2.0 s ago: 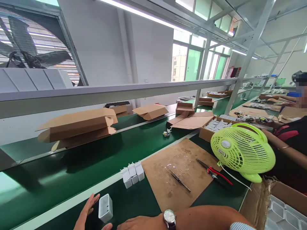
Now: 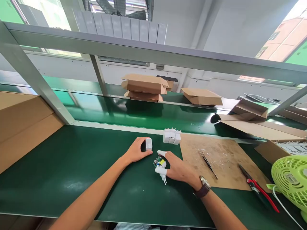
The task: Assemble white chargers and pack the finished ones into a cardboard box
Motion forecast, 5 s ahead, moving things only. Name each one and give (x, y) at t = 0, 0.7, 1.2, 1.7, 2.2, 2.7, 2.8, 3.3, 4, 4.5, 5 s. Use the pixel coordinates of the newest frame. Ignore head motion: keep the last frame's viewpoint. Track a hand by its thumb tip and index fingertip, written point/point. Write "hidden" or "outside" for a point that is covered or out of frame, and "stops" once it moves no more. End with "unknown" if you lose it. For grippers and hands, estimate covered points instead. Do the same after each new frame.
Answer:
white charger housing: (149, 144) (147, 150) (150, 154) (151, 156) (151, 156) (150, 157) (150, 157) (152, 160) (153, 154) (151, 156) (150, 157)
circuit board with white plug cap: (160, 164) (159, 160) (160, 155) (158, 156) (157, 155) (157, 156) (157, 156) (158, 158) (153, 149) (150, 154) (150, 155)
left hand: (150, 151)/(149, 139) (150, 154)/(150, 141) (152, 156)/(158, 143) (151, 156)/(159, 144) (152, 157)/(159, 145) (153, 158)/(159, 145) (154, 158)/(159, 145) (155, 161)/(161, 149) (155, 158)/(152, 136) (151, 149)/(153, 143) (151, 149)/(154, 145)
right hand: (157, 169)/(157, 154) (167, 163)/(163, 154) (167, 160)/(168, 148) (170, 161)/(163, 151) (169, 161)/(164, 151) (168, 162)/(163, 152) (168, 162)/(163, 152) (164, 164)/(162, 151) (161, 158)/(155, 152) (159, 160)/(155, 153) (160, 161)/(154, 155)

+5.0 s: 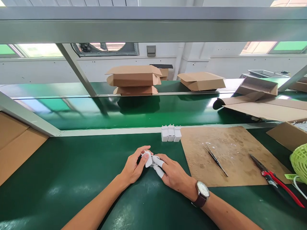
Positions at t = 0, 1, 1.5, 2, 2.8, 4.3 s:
white charger housing: (150, 160) (155, 160) (156, 160) (154, 154) (155, 153) (152, 150)
left hand: (147, 154)/(150, 148) (156, 169)/(148, 146) (156, 165)/(151, 150) (153, 162)/(149, 145) (152, 158)/(155, 154) (153, 154)/(150, 148)
right hand: (158, 166)/(151, 160) (159, 156)/(153, 153) (158, 158)/(152, 155) (157, 157)/(154, 149) (152, 162)/(155, 142) (158, 155)/(156, 146)

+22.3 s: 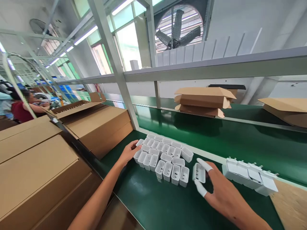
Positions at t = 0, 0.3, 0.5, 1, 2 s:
empty white charger shell: (199, 173) (198, 166) (197, 162) (195, 162) (195, 161)
pair of empty white charger shells: hidden hidden hidden (147, 149) (124, 153)
left hand: (143, 145)/(141, 141) (142, 143)/(141, 140) (137, 142)/(138, 139) (151, 148)/(150, 143) (124, 148)/(124, 145)
right hand: (200, 183)/(195, 169) (203, 174)/(202, 170) (200, 169)/(196, 161) (200, 170)/(197, 155) (199, 172)/(196, 165)

